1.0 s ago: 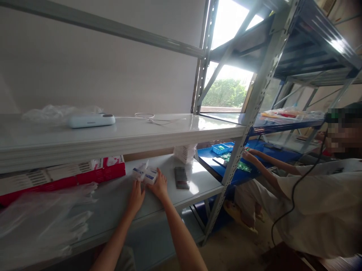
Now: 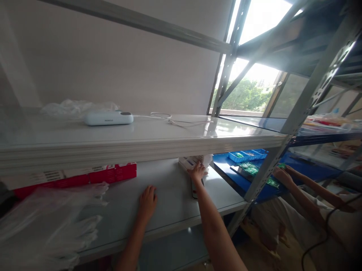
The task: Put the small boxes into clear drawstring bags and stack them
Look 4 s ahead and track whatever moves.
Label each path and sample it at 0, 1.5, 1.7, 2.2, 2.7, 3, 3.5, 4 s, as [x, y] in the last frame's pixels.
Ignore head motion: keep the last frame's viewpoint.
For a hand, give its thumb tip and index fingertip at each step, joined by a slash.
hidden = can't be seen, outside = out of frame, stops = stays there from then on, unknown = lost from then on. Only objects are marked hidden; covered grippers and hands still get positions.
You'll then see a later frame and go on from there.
smartphone: [195, 189] [146, 205] [145, 200] stops
clear plastic bag: hidden hidden hidden [22, 243] [32, 238] [30, 239] [52, 218] [86, 221]
left hand: [154, 195]/[156, 189] [122, 224]/[132, 211] [88, 244]/[98, 226] [59, 248]/[64, 250] [26, 237]/[42, 233] [21, 220]/[40, 211] [44, 227]/[53, 209] unknown

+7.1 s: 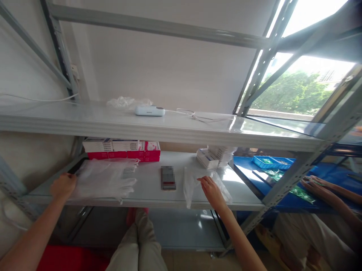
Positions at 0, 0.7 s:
clear plastic bag: [105, 178] [96, 180]
left hand: [75, 173]/[73, 179] [205, 218]/[209, 217]

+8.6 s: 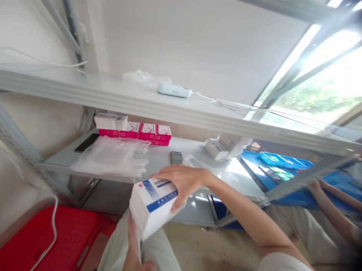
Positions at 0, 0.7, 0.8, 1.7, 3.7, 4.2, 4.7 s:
stack of white and blue boxes: [155, 205] [213, 167] [212, 165] [212, 163] [219, 174] stops
right hand: [171, 211]/[148, 175] [215, 181]/[212, 155] [214, 178]/[213, 153] [217, 167]/[215, 155] [220, 163]/[217, 152] [227, 156]/[221, 163] [223, 164]/[219, 165]

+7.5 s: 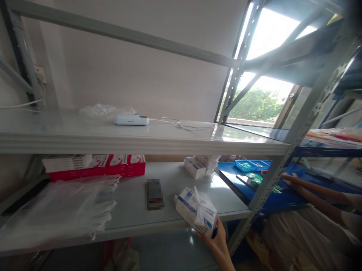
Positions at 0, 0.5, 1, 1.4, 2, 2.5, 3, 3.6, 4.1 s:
stack of white and blue boxes: [196, 211] [201, 214] [204, 167] [201, 169] [200, 168] [197, 167] stops
clear plastic bag: [199, 207] [206, 209] [206, 166] [203, 169] [202, 168] [200, 166] stops
right hand: [200, 231]/[213, 214] [205, 234]/[218, 219] [204, 174]/[219, 172] [203, 173]/[216, 172] [202, 172]/[210, 170] [200, 172]/[199, 172] [199, 170]/[200, 171] [199, 171]/[197, 172] [197, 170]/[197, 171]

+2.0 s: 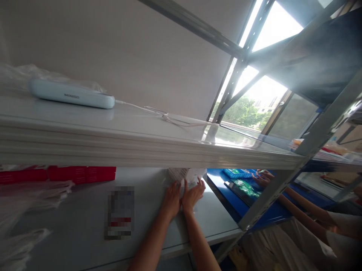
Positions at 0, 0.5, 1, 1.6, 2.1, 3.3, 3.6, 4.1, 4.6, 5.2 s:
smartphone: [120, 213] [120, 213] [120, 213] [120, 213] [120, 213] [120, 213] [116, 211] [82, 212] [29, 235] [31, 239]
stack of white and blue boxes: [186, 176] [182, 174] [183, 175] [181, 173] [181, 172] [181, 166] stops
clear plastic bag: [188, 175] [186, 173] [186, 174] [184, 172] [185, 171] [183, 163] stops
clear plastic bag: [23, 215] [23, 215] [23, 215] [23, 215] [23, 215] [23, 215] [23, 215] [2, 216] outside [118, 201]
left hand: [181, 198]/[181, 185] [180, 197]/[181, 189] [180, 197]/[180, 192] [180, 196]/[182, 190] [178, 196]/[181, 188] outside outside outside unknown
right hand: [187, 180]/[197, 178] [185, 180]/[184, 179] [185, 177]/[185, 178] [185, 177]/[182, 178] [182, 175]/[181, 177] [103, 254]/[137, 217] [101, 235]/[128, 209] [68, 238]/[101, 206] [35, 228]/[80, 191] [133, 251]/[129, 246]

